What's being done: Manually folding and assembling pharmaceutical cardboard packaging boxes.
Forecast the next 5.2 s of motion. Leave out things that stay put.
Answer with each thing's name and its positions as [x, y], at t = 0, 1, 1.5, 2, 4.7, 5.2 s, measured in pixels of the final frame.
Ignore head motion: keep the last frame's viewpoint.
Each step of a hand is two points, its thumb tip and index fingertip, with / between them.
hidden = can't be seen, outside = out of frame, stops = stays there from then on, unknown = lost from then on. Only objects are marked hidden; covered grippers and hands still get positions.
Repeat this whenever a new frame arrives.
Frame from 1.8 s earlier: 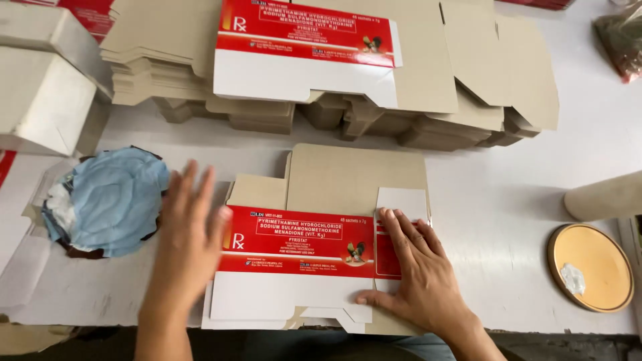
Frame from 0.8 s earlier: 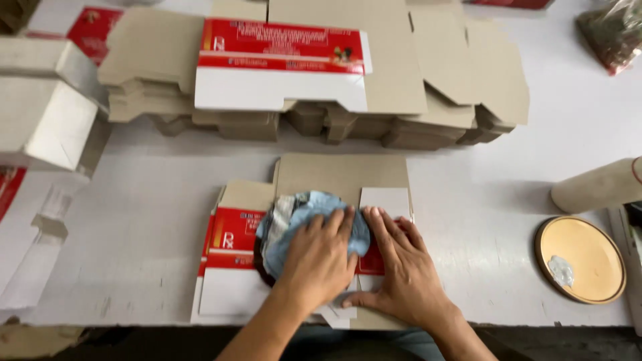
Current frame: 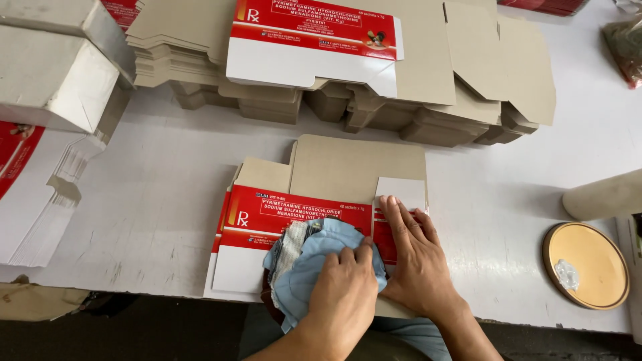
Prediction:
light blue cloth: [316, 269] [143, 182] stops
stack of folded red cartons: [321, 226] [319, 221] [319, 216] [315, 240] [362, 224] [362, 214]
left hand: [359, 284]/[355, 259] [253, 219]/[238, 184] [249, 221]/[228, 182] [224, 224]/[218, 193] [235, 231]/[250, 215] [242, 234]/[243, 196]
right hand: [365, 276]/[392, 197] [363, 259]/[389, 214] [384, 230]/[439, 188] [380, 238]/[426, 195] unknown

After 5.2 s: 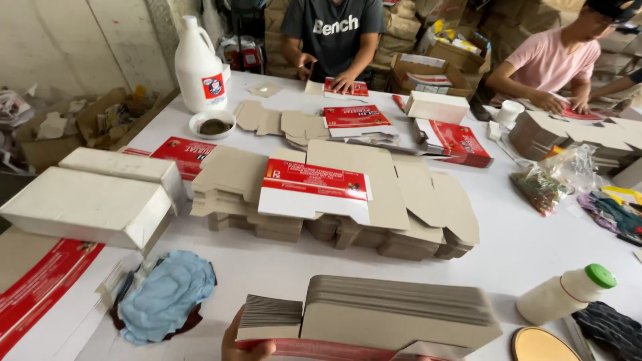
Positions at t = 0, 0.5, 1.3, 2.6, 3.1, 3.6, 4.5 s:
stack of folded red cartons: [366, 321] [353, 342] [333, 324] [344, 330] [345, 331] [342, 328] [332, 327]
left hand: [257, 344]/[259, 307] [274, 348]/[263, 313] [279, 322]/[254, 287] [286, 323]/[284, 288] [288, 320]/[286, 289] [285, 322]/[284, 288] [293, 320]/[290, 287]

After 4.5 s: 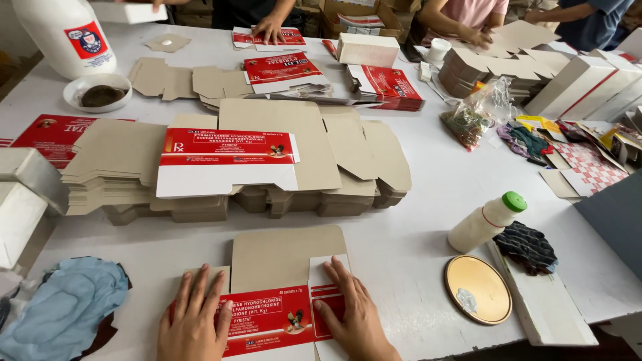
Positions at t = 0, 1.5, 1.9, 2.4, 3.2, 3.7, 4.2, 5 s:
stack of folded red cartons: [271, 306] [270, 314] [265, 317] [266, 320] [272, 306] [270, 307] [270, 312] [265, 303]
left hand: [228, 307]/[220, 272] [226, 308]/[218, 274] [226, 308]/[218, 274] [227, 308]/[219, 277] [232, 305]/[222, 276] [232, 305]/[221, 291] [233, 310]/[223, 298] [250, 313]/[222, 294]
right hand: [317, 304]/[336, 260] [318, 307]/[335, 262] [316, 307]/[335, 263] [317, 307]/[334, 263] [323, 299]/[338, 254] [324, 299]/[336, 255] [325, 304]/[335, 263] [302, 357]/[320, 257]

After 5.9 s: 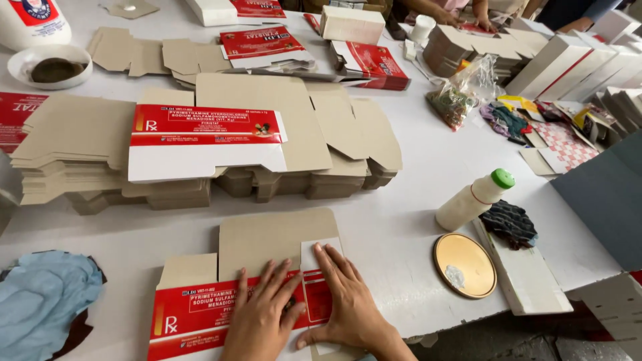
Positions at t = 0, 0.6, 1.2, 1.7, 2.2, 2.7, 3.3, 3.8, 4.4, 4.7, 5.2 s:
red and white carton blank: [237, 128] [237, 128] [237, 128] [237, 128] [237, 128] [237, 128] [237, 128] [230, 126] [249, 294] [265, 305] [262, 290]
left hand: [304, 306]/[297, 271] [315, 325]/[300, 273] [314, 325]/[300, 273] [314, 325]/[300, 273] [314, 324]/[300, 272] [315, 321]/[301, 271] [319, 319]/[302, 267] [317, 322]/[300, 270] [317, 318]/[304, 284] [306, 327]/[297, 301] [119, 289]/[119, 266]
right hand: [296, 349]/[321, 246] [297, 347]/[322, 251] [296, 344]/[324, 252] [298, 344]/[323, 252] [299, 345]/[323, 251] [300, 348]/[322, 249] [323, 218]/[333, 179] [315, 172]/[287, 151] outside/[320, 357] [322, 313]/[317, 269] [298, 331]/[305, 270]

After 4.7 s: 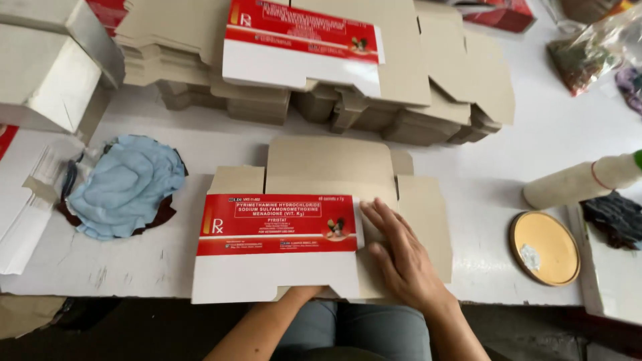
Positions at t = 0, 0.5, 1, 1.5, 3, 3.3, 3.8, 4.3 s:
red and white carton blank: [321, 223] [318, 209] [325, 208] [311, 218] [319, 216] stops
left hand: [340, 258]/[336, 233] [193, 171]/[194, 149] [289, 207]/[270, 183] [335, 204]/[333, 185] [345, 208]/[338, 191] stops
right hand: [372, 245]/[378, 203] [343, 256]/[364, 201] [338, 261]/[362, 199] [332, 266]/[360, 203] [419, 244]/[427, 217] [361, 221]/[350, 200] [364, 233]/[350, 214] [368, 257]/[351, 237]

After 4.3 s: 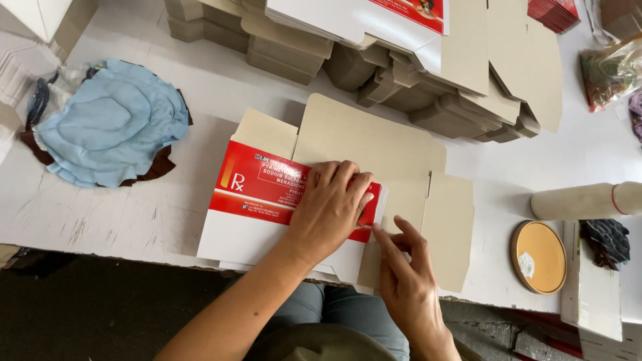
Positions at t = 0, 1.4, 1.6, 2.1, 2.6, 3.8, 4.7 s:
red and white carton blank: [339, 199] [326, 201] [326, 198] [334, 193] [336, 191] [331, 208] [264, 247]
red and white carton blank: [386, 22] [386, 22] [386, 22] [386, 22] [386, 22] [386, 22] [371, 155]
left hand: [372, 198]/[366, 176] [353, 201]/[362, 181] [358, 201]/[364, 181] [367, 197]/[367, 180] [368, 198]/[368, 181] [372, 241]/[371, 186] [369, 223]/[358, 224]
right hand: [388, 253]/[376, 230] [394, 228]/[428, 186] [383, 225]/[398, 187] [341, 252]/[394, 183] [342, 253]/[391, 184] [394, 181]/[433, 125] [412, 253]/[397, 237]

